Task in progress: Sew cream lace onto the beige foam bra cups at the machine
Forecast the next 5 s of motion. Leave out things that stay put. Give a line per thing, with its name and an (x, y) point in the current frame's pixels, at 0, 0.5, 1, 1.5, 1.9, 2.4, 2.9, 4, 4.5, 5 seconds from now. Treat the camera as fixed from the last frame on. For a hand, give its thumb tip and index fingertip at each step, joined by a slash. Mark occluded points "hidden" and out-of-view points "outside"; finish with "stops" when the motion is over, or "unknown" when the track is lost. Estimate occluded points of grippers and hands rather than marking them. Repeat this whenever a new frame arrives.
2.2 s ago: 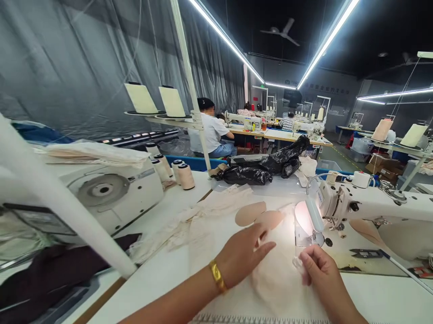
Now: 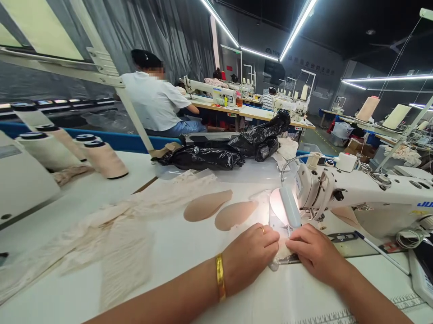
cream lace piece: (281, 252) (281, 249) (279, 249) (278, 243) (270, 220) (265, 213) (262, 216) (249, 273) (250, 272) (251, 260)
beige foam bra cup: (281, 245) (282, 245) (283, 243) (284, 237) (282, 235) (282, 236) (279, 231) (269, 275) (273, 272) (266, 266)
left hand: (266, 249)/(267, 262) (273, 246)/(271, 256) (280, 243)/(277, 243) (281, 239)/(283, 238) (281, 236)/(284, 235) (274, 234)/(284, 238) unknown
right hand: (299, 246)/(285, 251) (301, 247)/(283, 245) (299, 244)/(288, 245) (299, 241)/(291, 243) (302, 243)/(291, 243) (304, 243)/(290, 242) (293, 242)/(288, 239) (276, 283)/(291, 236) (282, 274)/(294, 236) (279, 296)/(292, 243)

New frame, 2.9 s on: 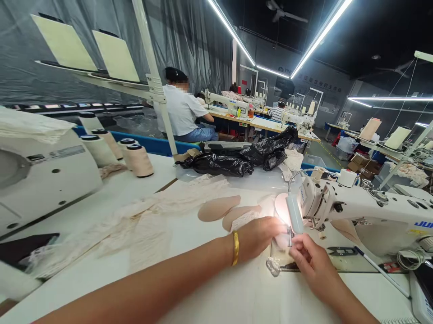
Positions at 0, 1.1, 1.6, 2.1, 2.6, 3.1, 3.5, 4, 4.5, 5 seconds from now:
cream lace piece: (267, 221) (254, 273) (255, 271) (257, 261) (281, 292) (288, 292) (289, 287) (286, 279) (284, 274) (286, 263)
beige foam bra cup: (281, 238) (270, 279) (274, 277) (268, 270) (291, 262) (295, 260) (296, 258) (294, 255) (292, 250) (290, 242)
right hand: (294, 249)/(290, 246) (278, 284)/(293, 244) (283, 277)/(296, 244) (280, 298)/(294, 250) (301, 248)/(296, 259) (305, 252)/(294, 253) (307, 250)/(295, 250) (308, 248)/(295, 250) (309, 251)/(303, 264) (314, 241)/(304, 237)

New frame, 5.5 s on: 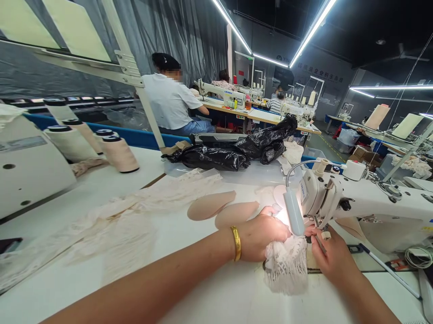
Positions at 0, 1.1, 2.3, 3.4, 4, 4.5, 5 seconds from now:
cream lace piece: (286, 261) (290, 243) (279, 226) (277, 221) (282, 233) (273, 212) (260, 211)
beige foam bra cup: (290, 240) (293, 248) (285, 240) (284, 241) (286, 239) (281, 220) (278, 223)
left hand: (271, 249)/(271, 252) (264, 252)/(278, 258) (269, 237)/(285, 245) (275, 245)/(281, 247) (284, 256)/(275, 260) (281, 226)/(282, 229) (274, 239)/(274, 244)
right hand: (316, 238)/(306, 235) (316, 249)/(315, 260) (313, 235)/(309, 235) (312, 240)/(306, 238) (304, 254)/(296, 260) (304, 242)/(297, 240) (304, 243)/(298, 243)

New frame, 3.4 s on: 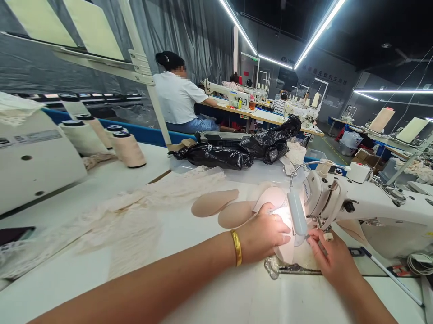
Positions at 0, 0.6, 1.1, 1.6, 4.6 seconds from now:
cream lace piece: (279, 221) (284, 233) (275, 211) (262, 211) hidden
beige foam bra cup: (286, 241) (288, 239) (283, 220) (279, 223) hidden
left hand: (276, 244)/(282, 247) (285, 256)/(276, 259) (283, 226)/(283, 229) (275, 239)/(275, 244) (259, 270)/(266, 250)
right hand: (313, 241)/(307, 238) (305, 255)/(296, 260) (305, 243)/(298, 241) (305, 244)/(299, 244) (348, 250)/(339, 252)

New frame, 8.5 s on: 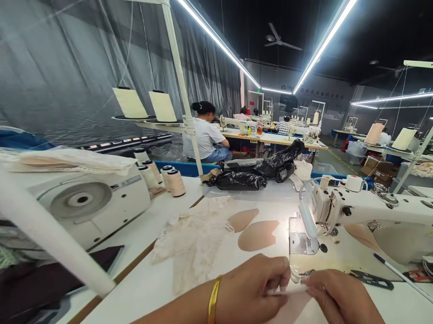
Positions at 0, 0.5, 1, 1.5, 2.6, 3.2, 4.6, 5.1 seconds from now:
cream lace piece: (292, 304) (271, 241) (273, 245) (275, 242) (287, 239) (285, 230) (283, 285) (283, 276)
beige foam bra cup: (291, 295) (293, 264) (302, 257) (302, 257) (306, 253) (303, 247) (293, 293) (300, 289)
left hand: (275, 301)/(277, 294) (291, 279)/(288, 284) (292, 263)/(290, 272) (296, 263)/(295, 272) (304, 250)/(304, 253) (303, 243)/(301, 245) (287, 256)/(296, 265) (294, 263)/(300, 260)

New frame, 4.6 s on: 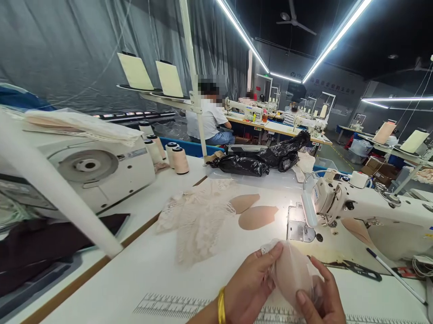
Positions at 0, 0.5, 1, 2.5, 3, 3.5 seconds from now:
cream lace piece: (281, 265) (280, 258) (298, 263) (299, 276) (305, 268) (305, 260)
beige foam bra cup: (293, 273) (297, 271) (304, 273) (303, 252) (303, 244) (303, 239)
left hand: (286, 240)/(293, 250) (293, 247)/(297, 246) (300, 276)/(306, 272) (290, 264)/(291, 268) (290, 247)/(291, 252) (285, 238)/(286, 248)

